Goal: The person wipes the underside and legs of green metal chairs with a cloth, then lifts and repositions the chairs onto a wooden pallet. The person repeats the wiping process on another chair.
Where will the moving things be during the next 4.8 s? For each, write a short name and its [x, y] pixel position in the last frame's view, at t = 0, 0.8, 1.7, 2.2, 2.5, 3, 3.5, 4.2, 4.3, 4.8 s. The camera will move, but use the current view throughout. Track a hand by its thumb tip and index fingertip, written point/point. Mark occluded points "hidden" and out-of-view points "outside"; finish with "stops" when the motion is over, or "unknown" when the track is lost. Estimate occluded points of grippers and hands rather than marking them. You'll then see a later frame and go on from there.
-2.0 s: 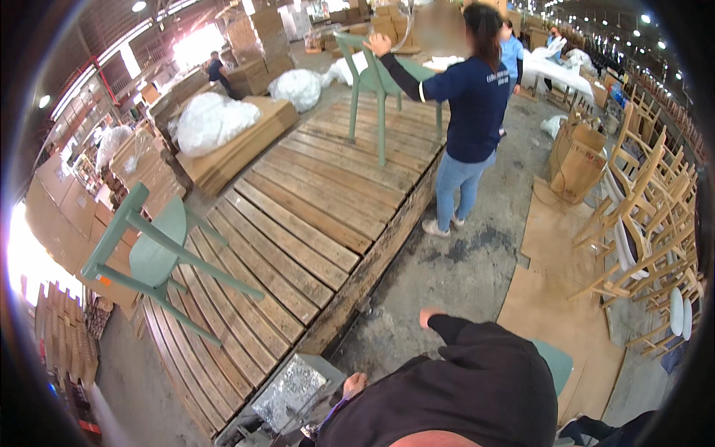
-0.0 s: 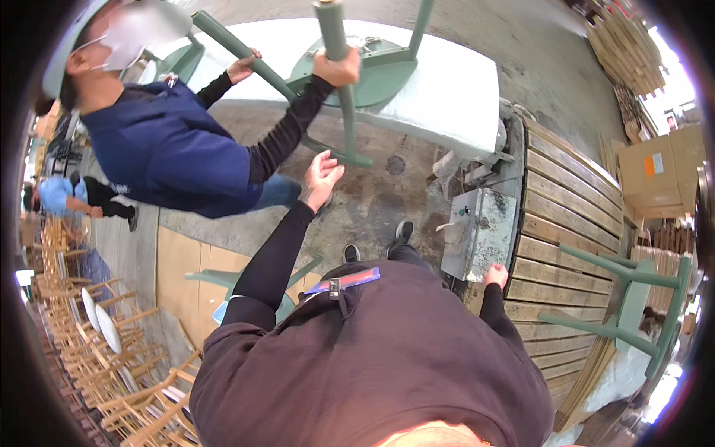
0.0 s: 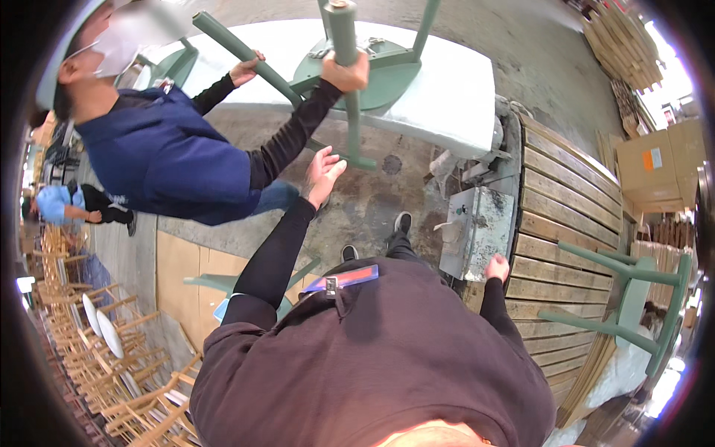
green chair: [363, 74] [394, 45] [470, 48] [436, 68] [436, 68] [441, 37] [432, 40] [433, 47] [436, 51] [439, 52]
grey cloth: [364, 47] [364, 47] [364, 47] [364, 47] [364, 47] [423, 43] [398, 84] [411, 63] [397, 81] [396, 85]
left hand: [343, 160]/[331, 147] [227, 66]/[231, 55] [399, 81]/[396, 74] [346, 138]/[315, 111] [299, 135]/[267, 107] [408, 103]/[406, 86] [403, 103]/[402, 89] [396, 103]/[395, 86] [397, 101]/[396, 86] [403, 88]/[405, 56]
right hand: [491, 256]/[492, 255] [375, 119]/[366, 138] [459, 138]/[454, 146] [461, 158]/[444, 164] [412, 130]/[408, 132] [403, 61]/[415, 55] [396, 113]/[403, 110] [409, 86]/[415, 83] [394, 106]/[393, 101] [389, 100]/[384, 106]

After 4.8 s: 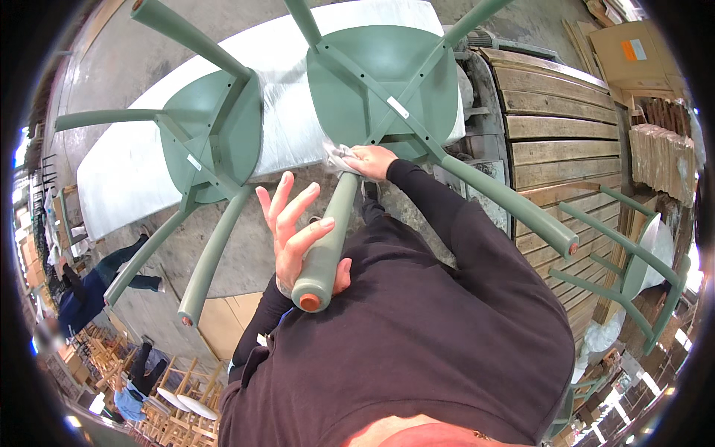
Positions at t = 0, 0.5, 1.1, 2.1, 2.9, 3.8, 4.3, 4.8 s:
grey cloth: [342, 158] [354, 131] outside outside [337, 39] [362, 179] [529, 242] [454, 159]
left hand: [351, 252]/[331, 221] [358, 280]/[335, 244] [353, 280]/[340, 275] [351, 262]/[341, 259] [358, 270]/[349, 260] [349, 284]/[335, 225] [327, 249]/[343, 221] [311, 249]/[330, 221]
right hand: [343, 161]/[341, 159] [350, 127]/[359, 118] outside [274, 9]/[283, 2] [341, 28]/[349, 3] [344, 191]/[358, 165] [539, 256]/[544, 225] [439, 149]/[463, 142]

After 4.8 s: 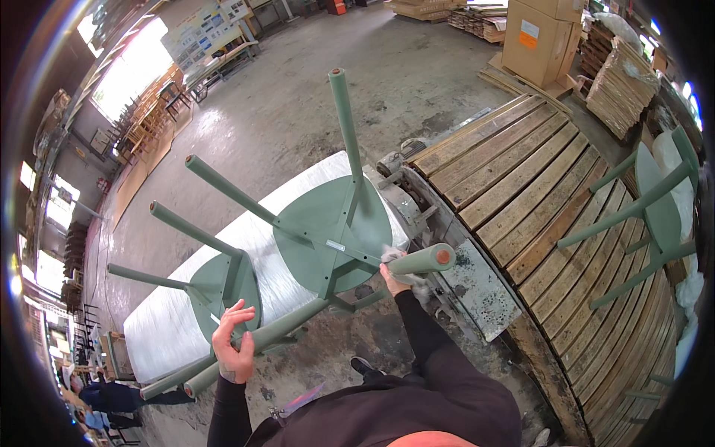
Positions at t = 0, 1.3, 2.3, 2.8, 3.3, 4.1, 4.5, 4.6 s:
grey cloth: [395, 264] [338, 254] [329, 99] [334, 94] [357, 97] [359, 153] [356, 177] [350, 199]
left hand: [245, 336]/[251, 317] [253, 344]/[255, 325] [250, 357]/[250, 336] [251, 359]/[252, 339] [252, 356]/[251, 336] [250, 351]/[249, 334] [249, 345]/[249, 333] [249, 344]/[249, 334]
right hand: [379, 262]/[397, 246] [316, 276]/[323, 255] [314, 102]/[339, 82] [320, 86]/[325, 78] [374, 75]/[361, 72] [336, 140]/[340, 145] [333, 177]/[345, 170] [332, 209]/[343, 196]

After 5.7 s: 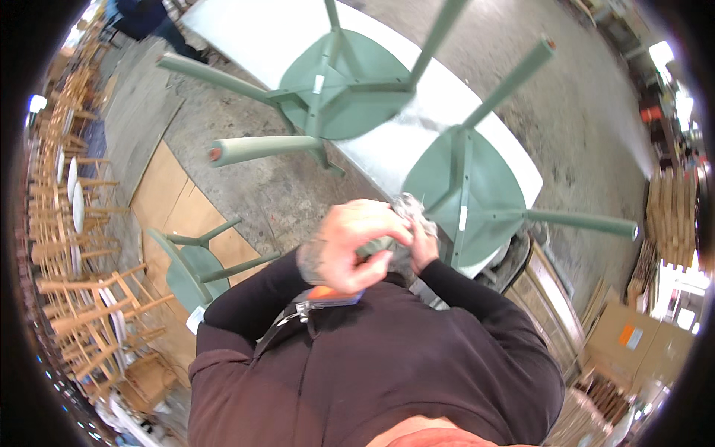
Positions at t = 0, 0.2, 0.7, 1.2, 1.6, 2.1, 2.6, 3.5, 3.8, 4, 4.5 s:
grey cloth: [409, 223] [439, 207] [285, 166] [302, 129] [297, 136] [288, 117] [251, 105] [249, 78] [272, 93] [334, 113] outside
left hand: [379, 258]/[406, 243] [391, 253]/[405, 236] [201, 130]/[209, 89] [238, 152]/[260, 91] [242, 145]/[259, 90] [256, 173]/[274, 142] [166, 31]/[178, 18] [172, 37]/[199, 24] [189, 54]/[199, 43] [185, 55]/[194, 46] [185, 63]/[194, 54]
right hand: [412, 217]/[407, 212] [456, 183]/[442, 180] [288, 182]/[307, 149] [290, 148]/[298, 126] [300, 140]/[300, 127] [280, 140]/[284, 128] [233, 113]/[236, 97] [248, 94]/[256, 80] [285, 92]/[294, 86] [317, 108]/[338, 105] outside

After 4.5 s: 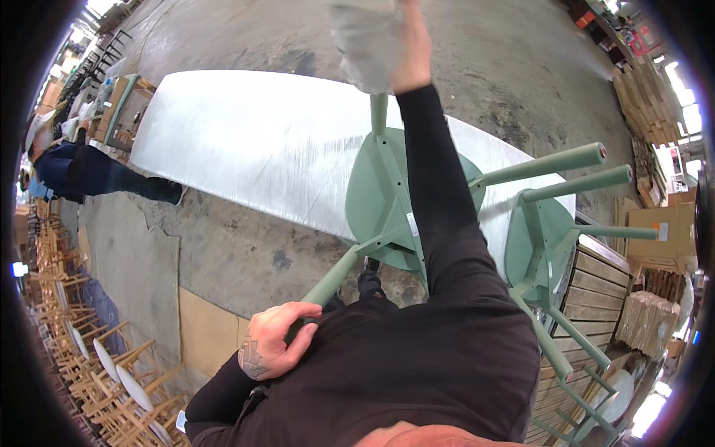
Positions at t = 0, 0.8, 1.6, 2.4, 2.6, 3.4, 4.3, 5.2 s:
grey cloth: [369, 40] [396, 77] [384, 126] [492, 174] [526, 165] [431, 205] [456, 214] [412, 242]
left hand: [312, 328]/[315, 311] [305, 327]/[308, 309] [293, 324]/[295, 305] [285, 316]/[293, 305] [287, 324]/[294, 311] [301, 332]/[310, 314] [306, 325]/[310, 301] [300, 326]/[303, 302]
right hand: [370, 26]/[380, 9] [358, 90]/[383, 84] [367, 116]/[379, 109] [499, 158]/[505, 160] [547, 165]/[536, 160] [413, 215]/[432, 195] [472, 194]/[474, 185] [425, 231]/[425, 218]

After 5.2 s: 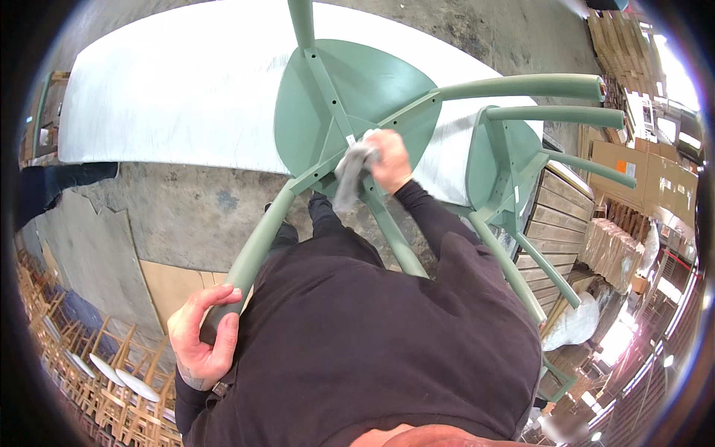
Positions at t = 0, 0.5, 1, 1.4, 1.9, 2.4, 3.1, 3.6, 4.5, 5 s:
grey cloth: [355, 170] [338, 152] [351, 133] [341, 142] [357, 150] [341, 135] [315, 72] [348, 199] [403, 137] [422, 140]
left hand: [230, 317]/[225, 289] [218, 313]/[211, 286] [224, 318]/[217, 289] [236, 319]/[233, 293] [243, 323]/[232, 297] [230, 322]/[225, 297] [224, 319]/[218, 293] [215, 316]/[212, 293] [183, 304]/[182, 284] [192, 304]/[190, 285]
right hand: [370, 156]/[368, 141] [323, 175]/[312, 163] [350, 159]/[344, 146] [322, 175]/[318, 163] [363, 166]/[353, 154] [355, 151]/[356, 133] [316, 61]/[335, 46] [379, 207]/[372, 176] [407, 123]/[424, 114] [430, 129]/[437, 118]

